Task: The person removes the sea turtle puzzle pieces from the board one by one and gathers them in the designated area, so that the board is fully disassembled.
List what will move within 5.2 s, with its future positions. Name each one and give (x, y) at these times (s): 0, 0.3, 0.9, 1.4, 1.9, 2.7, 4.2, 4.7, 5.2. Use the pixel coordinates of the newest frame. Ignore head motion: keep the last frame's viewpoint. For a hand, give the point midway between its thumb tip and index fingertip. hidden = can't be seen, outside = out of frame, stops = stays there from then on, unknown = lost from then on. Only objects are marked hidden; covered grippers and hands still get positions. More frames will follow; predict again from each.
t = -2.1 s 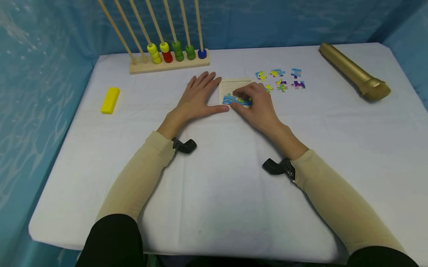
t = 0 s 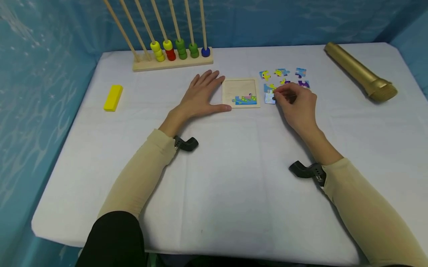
blue and green edge puzzle piece: (239, 100) (239, 100) (239, 100) (238, 101) (239, 100) (246, 100) (287, 99) stops
right hand: (282, 91) (284, 92) (258, 96) (254, 99) (254, 98) (258, 93) (299, 92) (275, 98) (254, 99)

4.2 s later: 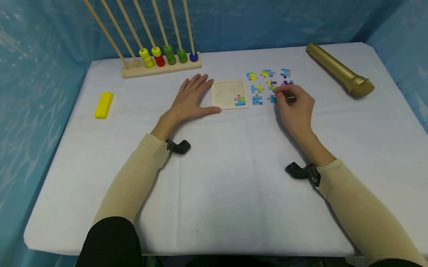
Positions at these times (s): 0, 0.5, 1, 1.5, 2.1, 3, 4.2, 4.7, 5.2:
blue, green and pink corner puzzle piece: (239, 100) (239, 100) (239, 100) (241, 100) (241, 100) (287, 100) (292, 99) stops
right hand: (283, 92) (262, 98) (242, 100) (242, 99) (242, 98) (294, 90) (305, 90) stops

